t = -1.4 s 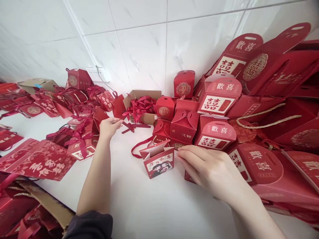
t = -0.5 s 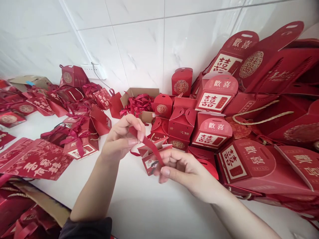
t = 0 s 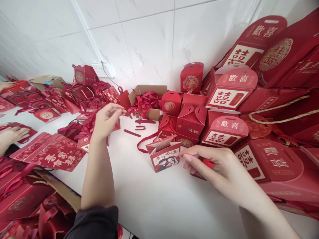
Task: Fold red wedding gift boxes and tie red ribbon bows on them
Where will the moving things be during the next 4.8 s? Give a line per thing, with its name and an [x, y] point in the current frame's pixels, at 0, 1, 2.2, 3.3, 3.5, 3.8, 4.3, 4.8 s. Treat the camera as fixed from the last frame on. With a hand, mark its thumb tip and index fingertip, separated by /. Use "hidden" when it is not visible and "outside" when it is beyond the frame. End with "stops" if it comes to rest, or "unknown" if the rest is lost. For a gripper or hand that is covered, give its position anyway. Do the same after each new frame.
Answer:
dark red leather strap: [126, 113] hidden [123, 122] stops
dark red leather strap: [132, 133] [147, 125] [179, 154] [182, 185] [183, 195] [173, 199] [179, 158] [167, 153]
left hand: [122, 111]/[123, 109] [137, 126]/[137, 124] [173, 155]/[175, 159] [182, 195]/[172, 181] [183, 193]/[175, 178] [186, 190]/[181, 189] [177, 164]/[177, 164] [148, 136]/[163, 136]
right hand: [185, 159]/[184, 167] [194, 153]/[189, 141] [188, 157]/[184, 154] [189, 182]/[182, 182] [191, 181]/[182, 178] [193, 178]/[184, 177] [186, 166]/[184, 165] [198, 164]/[191, 163]

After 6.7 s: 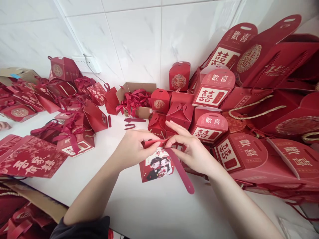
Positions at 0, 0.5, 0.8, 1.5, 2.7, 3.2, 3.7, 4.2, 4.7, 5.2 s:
small red gift box with cartoon couple: [156, 163] [159, 163] [159, 165] [161, 156] [155, 158] [161, 165] stops
dark red leather strap: [180, 170] [179, 173] [180, 177] [181, 167] [166, 159] [145, 171] [163, 147] [159, 149] [158, 150] [157, 151]
left hand: [157, 144]/[161, 145] [157, 146]/[161, 148] [160, 152]/[161, 157] [159, 148]/[162, 152] [160, 150]/[158, 148] [154, 153]/[158, 158] [158, 159]/[154, 162] [159, 159]/[157, 157] [159, 158]/[156, 157] [159, 158]/[152, 157]
right hand: [171, 149]/[167, 150] [171, 152]/[169, 155] [171, 155]/[169, 159] [174, 149]/[169, 151] [166, 146]/[165, 145] [167, 158]/[164, 163] [175, 141]/[163, 133] [166, 150]/[162, 157] [164, 150]/[161, 157] [164, 151]/[159, 156]

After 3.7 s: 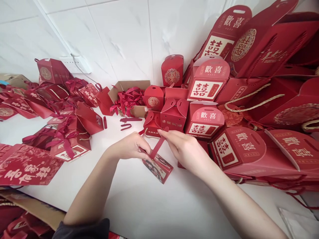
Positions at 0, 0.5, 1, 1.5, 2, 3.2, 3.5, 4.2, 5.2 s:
small red gift box with cartoon couple: [158, 167] [159, 166] [158, 166] [158, 166] [158, 166] [150, 154] [150, 155] [152, 153] [152, 154]
dark red leather strap: [158, 147] [154, 149] [153, 150] [151, 151] [152, 152] [150, 133] [151, 135] [155, 137] [154, 137]
left hand: [153, 160]/[150, 163] [154, 160]/[153, 158] [154, 159]/[151, 158] [154, 159]/[147, 158] [153, 159]/[149, 159] [148, 141]/[144, 146] [149, 141]/[145, 145] [150, 143]/[148, 146] [151, 142]/[151, 146]
right hand: [169, 140]/[157, 133] [160, 150]/[156, 158] [158, 151]/[156, 158] [159, 152]/[154, 157] [161, 156]/[158, 157] [155, 139]/[155, 140] [157, 139]/[156, 141] [158, 139]/[158, 141] [157, 143]/[156, 141]

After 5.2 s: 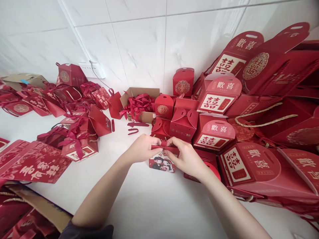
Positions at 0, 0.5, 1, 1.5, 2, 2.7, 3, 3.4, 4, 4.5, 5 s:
left hand: [161, 149]/[160, 152] [161, 149]/[160, 152] [161, 148]/[161, 152] [163, 152]/[160, 153] [160, 147]/[154, 154] [164, 148]/[162, 149] [167, 152]/[160, 154] [161, 155]/[158, 154] [161, 150]/[157, 153] [164, 152]/[163, 152] [161, 152]/[158, 155]

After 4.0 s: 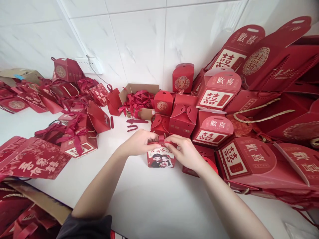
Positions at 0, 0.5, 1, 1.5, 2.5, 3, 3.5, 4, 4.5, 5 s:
small red gift box with cartoon couple: [161, 157] [160, 157] [160, 158] [162, 158] [162, 156] [133, 158] [85, 125] [99, 131] [101, 126] [101, 126]
dark red leather strap: [161, 139] [161, 139] [162, 140] [162, 141] [167, 138] [137, 131] hidden hidden hidden hidden
U-shaped dark red strap: [133, 127] [133, 127] [133, 127] [133, 127] [133, 127] [133, 127] [133, 127] [133, 127] [135, 132] [142, 134]
left hand: [160, 145]/[156, 148] [163, 147]/[162, 148] [160, 147]/[157, 150] [162, 148]/[156, 150] [165, 141]/[160, 145] [130, 142]/[118, 147] [72, 122]/[67, 125] [100, 119]/[92, 114] [135, 130]/[134, 128] [133, 124]/[131, 122]
right hand: [167, 144]/[165, 147] [170, 143]/[161, 141] [165, 147]/[165, 144] [166, 147]/[165, 145] [173, 139]/[172, 140] [182, 138]/[181, 139] [182, 138]/[181, 139] [185, 138]/[183, 139] [188, 139]/[186, 139] [188, 139]/[185, 141]

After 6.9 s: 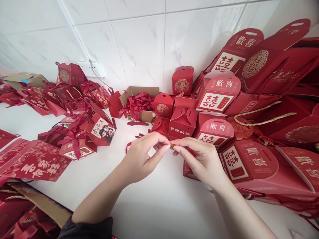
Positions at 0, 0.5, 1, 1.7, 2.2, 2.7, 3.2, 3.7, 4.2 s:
dark red leather strap: [114, 123] [114, 123] [114, 123] [114, 123] [114, 123] [119, 123] [131, 131] [136, 130] [136, 130]
red satin ribbon loop: [129, 147] [129, 147] [129, 147] [129, 147] [129, 147] [129, 147] [145, 153] [143, 150] [143, 150]
left hand: [166, 148]/[170, 149] [169, 152]/[169, 153] [167, 150]/[166, 153] [136, 130]/[136, 131] [128, 127]/[123, 124] [127, 129]/[123, 127] [132, 140]/[134, 136] [136, 140]/[138, 139] [140, 141]/[134, 140]
right hand: [176, 149]/[170, 147] [175, 148]/[175, 154] [172, 149]/[175, 154] [179, 151]/[176, 155] [196, 152]/[192, 153] [220, 162]/[218, 163] outside [292, 197]/[293, 204] [265, 180]/[263, 182]

